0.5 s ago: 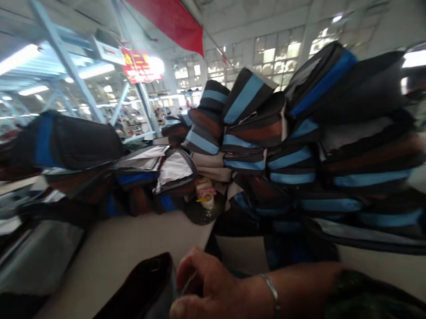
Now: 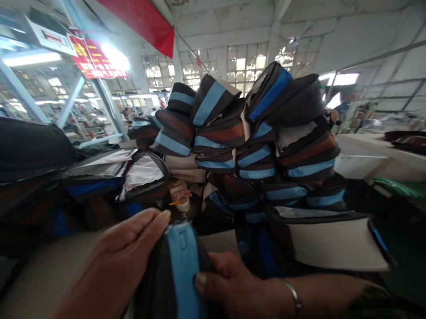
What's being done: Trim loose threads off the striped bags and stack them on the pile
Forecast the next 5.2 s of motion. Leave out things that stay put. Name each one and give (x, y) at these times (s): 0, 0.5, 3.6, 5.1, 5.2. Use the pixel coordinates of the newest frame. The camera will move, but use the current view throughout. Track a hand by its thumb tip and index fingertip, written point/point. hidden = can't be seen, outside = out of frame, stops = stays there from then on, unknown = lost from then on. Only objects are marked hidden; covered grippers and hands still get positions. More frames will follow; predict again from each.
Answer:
dark bag with light blue stripe and beige panel: (176, 275) (229, 232) outside stops
dark bag with royal blue stripe and silver panel: (98, 174) (98, 174) hidden outside outside
left hand: (173, 211)/(179, 211) (199, 234)/(196, 226) unknown
right hand: (202, 285)/(185, 280) (268, 229)/(266, 213) outside outside outside

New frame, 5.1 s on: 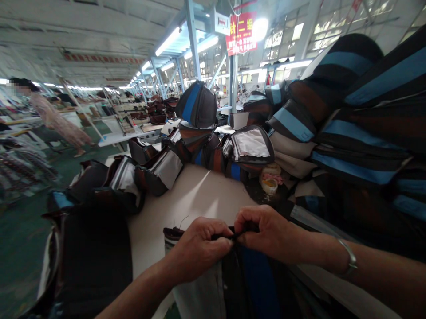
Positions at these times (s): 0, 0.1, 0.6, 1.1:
dark bag with royal blue stripe and silver panel: (233, 279) (233, 280) (243, 287) (239, 287)
left hand: (229, 245)/(231, 253) (231, 248)/(236, 254) (248, 256)/(235, 274) (219, 240)/(218, 251)
right hand: (244, 241)/(240, 241) (247, 243)/(243, 247) (257, 246)/(256, 257) (231, 245)/(242, 241)

